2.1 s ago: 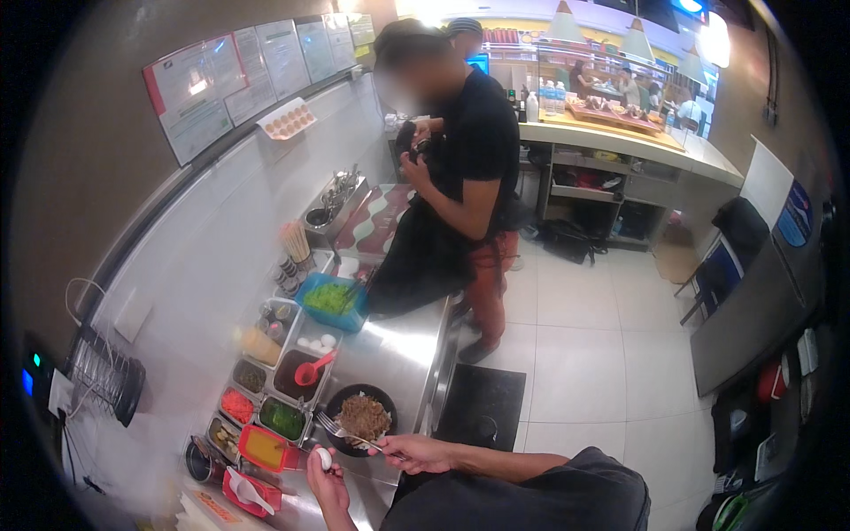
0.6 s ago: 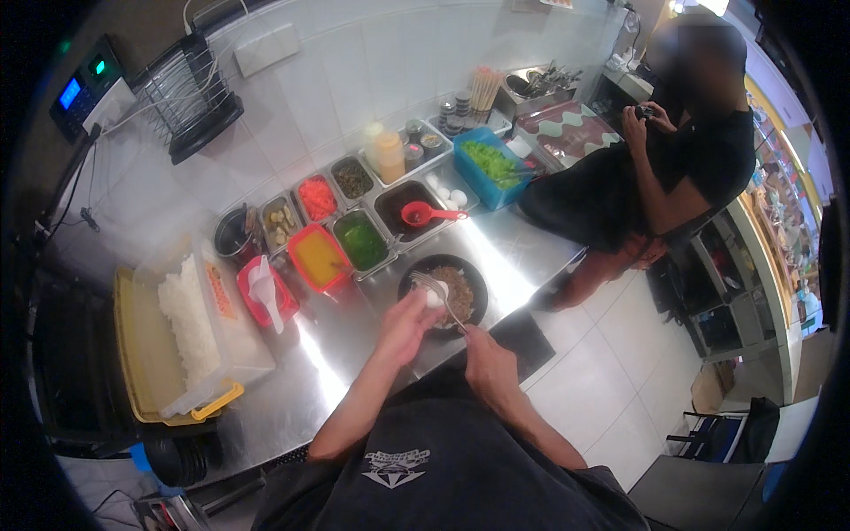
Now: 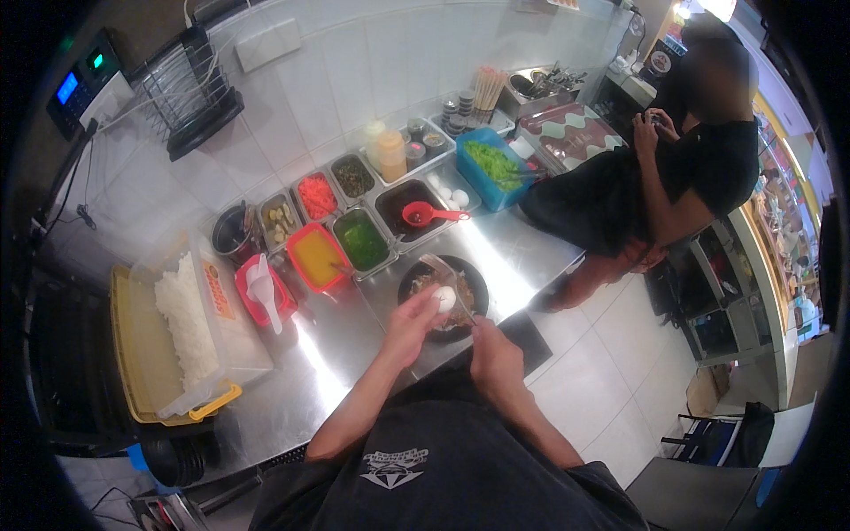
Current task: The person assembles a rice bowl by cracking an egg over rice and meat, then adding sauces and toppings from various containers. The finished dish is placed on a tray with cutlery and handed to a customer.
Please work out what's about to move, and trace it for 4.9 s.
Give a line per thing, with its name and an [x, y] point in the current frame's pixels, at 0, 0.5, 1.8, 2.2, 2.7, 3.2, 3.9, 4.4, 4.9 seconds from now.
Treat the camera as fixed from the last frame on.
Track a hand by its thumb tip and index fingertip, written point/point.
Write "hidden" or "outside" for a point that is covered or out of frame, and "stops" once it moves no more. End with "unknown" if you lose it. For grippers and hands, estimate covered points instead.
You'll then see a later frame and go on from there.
metal fork: [456, 295] [461, 252] [450, 255] [448, 254] [452, 251] [450, 256] [449, 257] [448, 258] [471, 259]
right hand: [476, 333]/[477, 323] [449, 290]/[466, 287] [443, 294]/[458, 285] [444, 295]/[457, 283] [447, 293]/[461, 281] [458, 295]/[464, 278] [460, 298]/[462, 269] [455, 298]/[459, 278] [452, 295]/[467, 291]

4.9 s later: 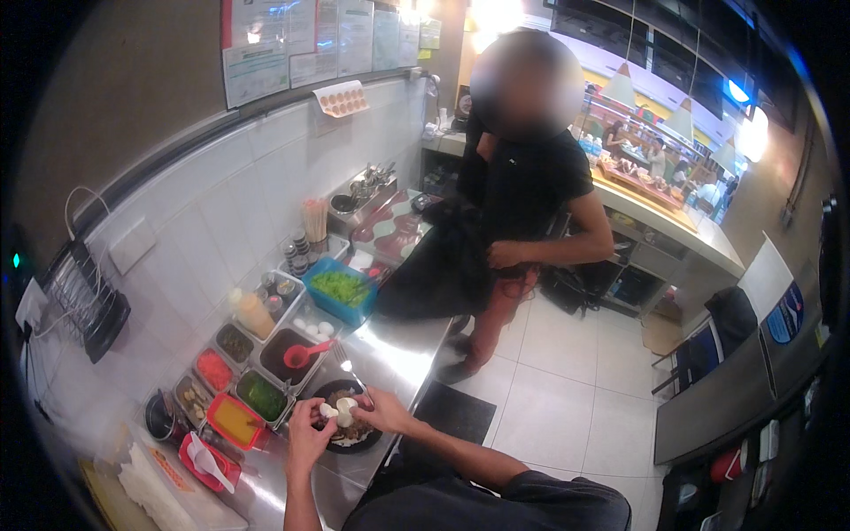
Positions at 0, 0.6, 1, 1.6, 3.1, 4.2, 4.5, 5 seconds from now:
white egg (shell): [336, 408] [344, 414] [346, 414] [359, 422] outside outside stops
metal fork: [353, 374] [365, 385] [365, 386] [377, 388] outside outside stops
left hand: [335, 418]/[323, 402] [348, 424]/[335, 405] [350, 426]/[339, 409] [362, 433]/[350, 414] outside outside stops
right hand: [352, 409]/[365, 400] [354, 410]/[359, 413] [354, 410]/[355, 413] [367, 417]/[368, 420] outside outside outside outside

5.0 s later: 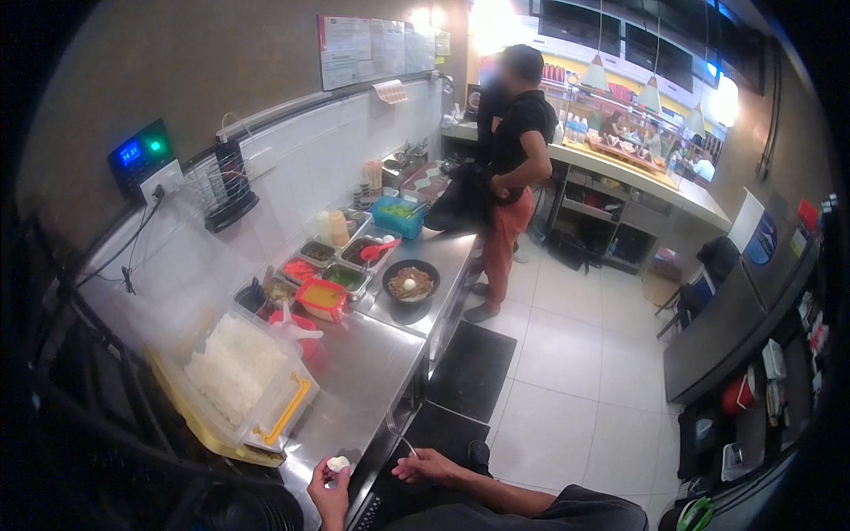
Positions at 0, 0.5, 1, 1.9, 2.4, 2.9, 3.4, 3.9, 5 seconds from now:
white egg (shell): [337, 465] [343, 457] [351, 454] [355, 460] outside hidden hidden hidden hidden
metal fork: [405, 442] [411, 438] [494, 344] [433, 417] [389, 411] [381, 425] [428, 403] [524, 344] [436, 228]
left hand: [346, 470]/[330, 459] [351, 464]/[334, 452] [360, 460]/[342, 448] [367, 467]/[346, 452] outside outside [396, 486]/[391, 481] [434, 395]/[429, 389] [418, 324]/[412, 327]
right hand: [399, 459]/[398, 464] [405, 454]/[402, 461] [467, 362]/[474, 374] [437, 440]/[443, 437] [405, 431]/[420, 425] [392, 446]/[402, 440] [438, 422]/[450, 418] [528, 360]/[539, 365] [442, 236]/[451, 246]

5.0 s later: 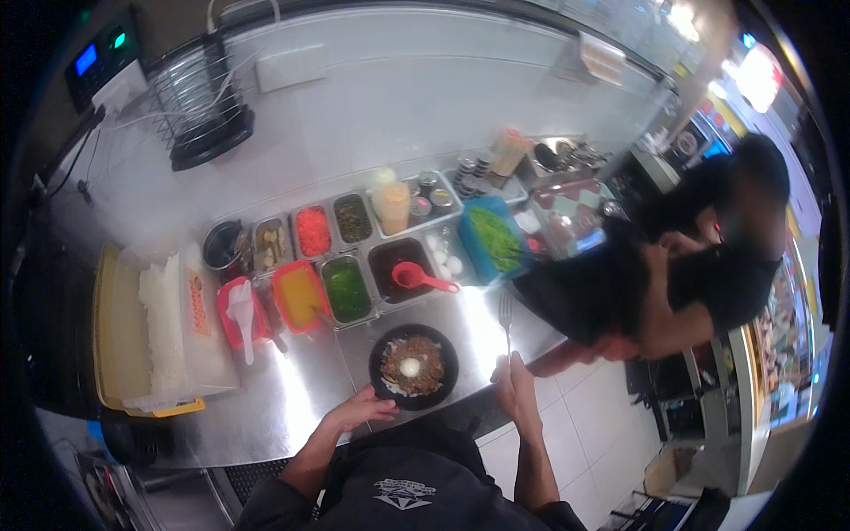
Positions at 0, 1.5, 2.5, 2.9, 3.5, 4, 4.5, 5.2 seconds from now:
metal fork: [507, 332] [389, 144] hidden hidden hidden hidden hidden hidden
black bowl of rice and meat: [413, 366] [417, 363] [412, 353] stops
spice shaker with pink label: [420, 208] [420, 208] [469, 254] [450, 329] [443, 331] [455, 332] [435, 316] [436, 338]
left hand: [391, 402]/[391, 390] [392, 403]/[392, 381] [381, 385]/[372, 365] [375, 376]/[370, 357] [359, 375]/[358, 357] [355, 375]/[354, 358] stops
right hand: [500, 357]/[502, 371] [415, 159]/[402, 148] [453, 270]/[467, 230] [459, 350]/[450, 307] [457, 351]/[437, 310] [474, 343]/[454, 306] [450, 333]/[423, 297] [454, 356]/[421, 324]

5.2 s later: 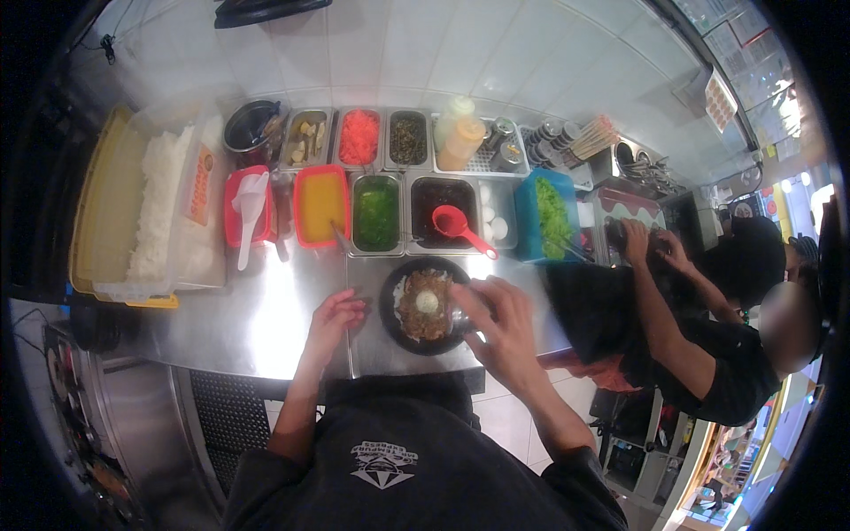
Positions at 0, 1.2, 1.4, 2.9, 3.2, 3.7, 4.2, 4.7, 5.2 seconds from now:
spice shaker with pink label: [467, 311] [520, 249] [537, 195] [486, 155] stops
spice shaker with yellow label: [509, 155] [509, 155] [509, 155] [552, 190] [504, 271] [488, 307] [507, 305] [509, 286] [521, 153]
left hand: [350, 312]/[353, 292] [349, 313]/[347, 295] [332, 327]/[328, 311] [326, 328]/[324, 312] [324, 329]/[325, 310] [327, 321]/[329, 301] [327, 322]/[328, 302] [322, 322]/[323, 304] [313, 325]/[312, 309]
right hand: [475, 333]/[459, 291] [505, 269]/[517, 222] [515, 212]/[540, 178] [520, 205]/[546, 175] [490, 293]/[520, 245] [491, 322]/[482, 283] [509, 324]/[508, 282] [498, 312]/[517, 258] [506, 167]/[527, 140]

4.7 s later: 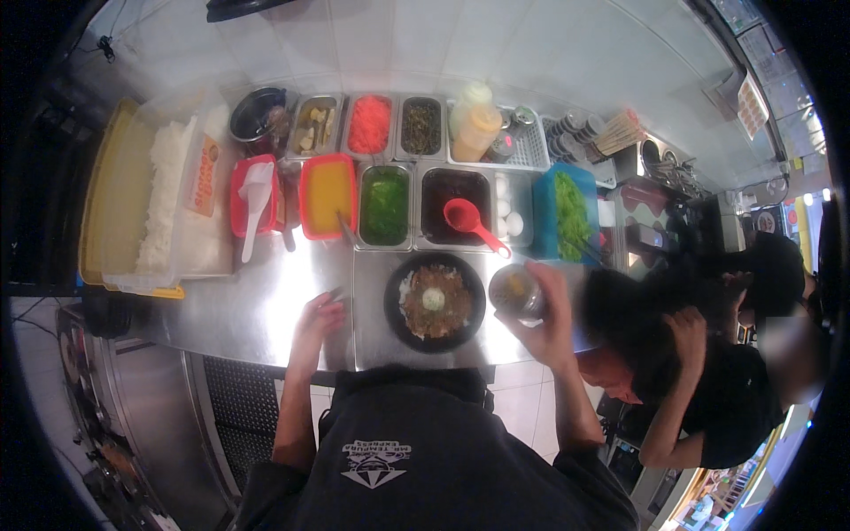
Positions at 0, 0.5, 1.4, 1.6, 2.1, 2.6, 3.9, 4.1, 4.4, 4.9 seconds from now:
spice shaker with yellow label: [515, 292] [540, 146] [532, 145] stops
red spice shaker with yellow label: hidden hidden [542, 134] [535, 217] [483, 308] [495, 294] [560, 193] [532, 125] [502, 117] hidden
left hand: [327, 313]/[329, 294] [318, 316]/[318, 299] [408, 284]/[376, 227] [502, 268]/[473, 191] [488, 337]/[469, 229] [362, 309]/[309, 248] [354, 312]/[301, 256] [348, 310]/[294, 257] [339, 317]/[279, 274] [316, 327]/[276, 281]
right hand: [504, 316]/[526, 262] [525, 159]/[548, 131] [521, 141]/[542, 117] [512, 223]/[544, 188] [504, 291]/[483, 263] [476, 315]/[518, 263] [530, 203]/[537, 184] [515, 143]/[536, 118] [492, 132]/[504, 103] [534, 155]/[536, 134]

